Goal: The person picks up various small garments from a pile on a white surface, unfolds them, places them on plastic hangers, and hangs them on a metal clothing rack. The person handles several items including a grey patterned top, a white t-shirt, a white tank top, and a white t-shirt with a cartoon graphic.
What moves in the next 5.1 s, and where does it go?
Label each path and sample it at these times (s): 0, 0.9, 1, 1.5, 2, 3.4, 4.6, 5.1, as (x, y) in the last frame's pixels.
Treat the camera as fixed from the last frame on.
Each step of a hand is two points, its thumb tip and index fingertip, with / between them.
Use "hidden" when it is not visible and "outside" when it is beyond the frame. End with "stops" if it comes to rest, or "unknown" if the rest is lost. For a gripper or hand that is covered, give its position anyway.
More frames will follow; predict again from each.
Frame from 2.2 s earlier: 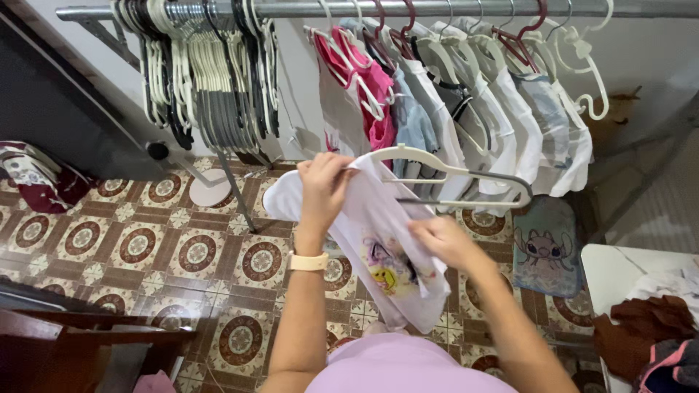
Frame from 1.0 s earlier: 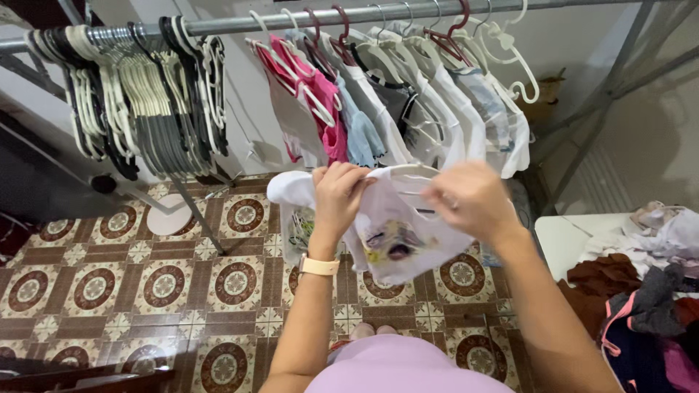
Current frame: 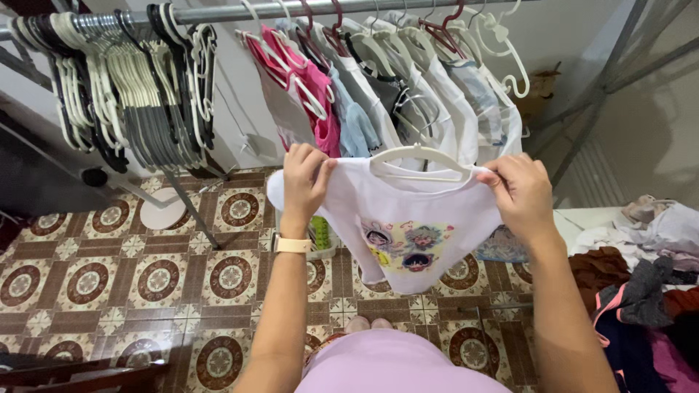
white t-shirt with cartoon graphic: (408, 227) (430, 221) (433, 219) (470, 216) (531, 227) (577, 143) (515, 138) (523, 147)
cream plastic hanger with metal hook: (417, 154) (459, 144) (469, 144) (565, 137) (698, 168) (650, 30) (513, 41) (516, 52)
left hand: (334, 160)/(326, 164) (317, 147)/(318, 167) (309, 144)/(310, 160) (412, 233)/(381, 194) (413, 216)/(414, 218) (533, 125)/(537, 122) (483, 146)/(487, 142) (494, 192)/(499, 192)
right hand: (479, 173)/(483, 173) (497, 178)/(508, 180) (509, 178)/(520, 177) (590, 191)/(601, 199) outside (680, 71)/(697, 74) (556, 83)/(566, 66) (641, 242)/(640, 241)

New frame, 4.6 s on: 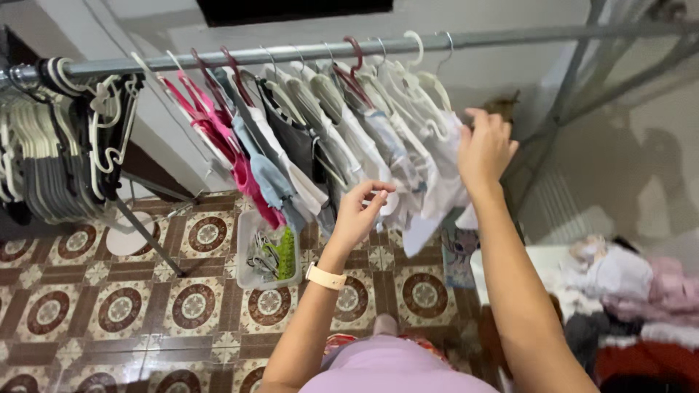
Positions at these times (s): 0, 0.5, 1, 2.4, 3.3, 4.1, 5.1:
white t-shirt with cartoon graphic: (446, 175) (478, 199) stops
rust-orange garment: (650, 361) (650, 361) (650, 361) outside outside outside outside
left hand: (386, 193)/(392, 189) (400, 239)/(407, 238) (571, 369)/(577, 369) outside outside/(662, 350) outside outside
right hand: (462, 130)/(469, 114) (531, 298)/(532, 295) outside outside unknown

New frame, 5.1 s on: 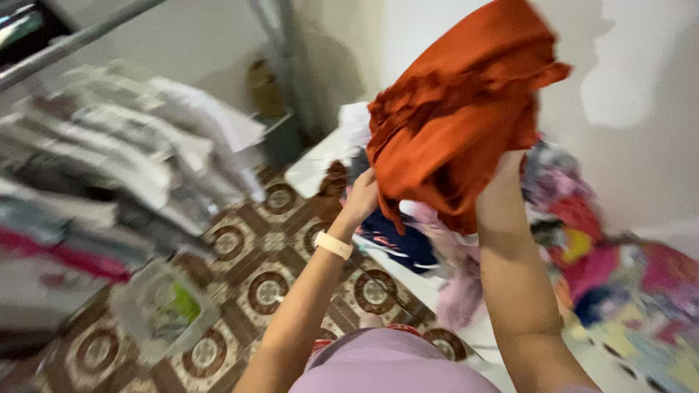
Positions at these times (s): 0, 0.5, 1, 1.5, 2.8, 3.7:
rust-orange garment: (459, 115) (245, 264) outside outside outside outside
black garment: (422, 155) (401, 170) hidden hidden hidden hidden
left hand: (387, 174)/(394, 167) (165, 252)/(213, 240) (30, 389)/(30, 373) outside outside/(29, 389) outside
right hand: (519, 89)/(487, 69) (220, 232)/(203, 217) (143, 381)/(163, 357) (129, 365)/(108, 369) (57, 331)/(19, 322) (14, 303)/(58, 315)

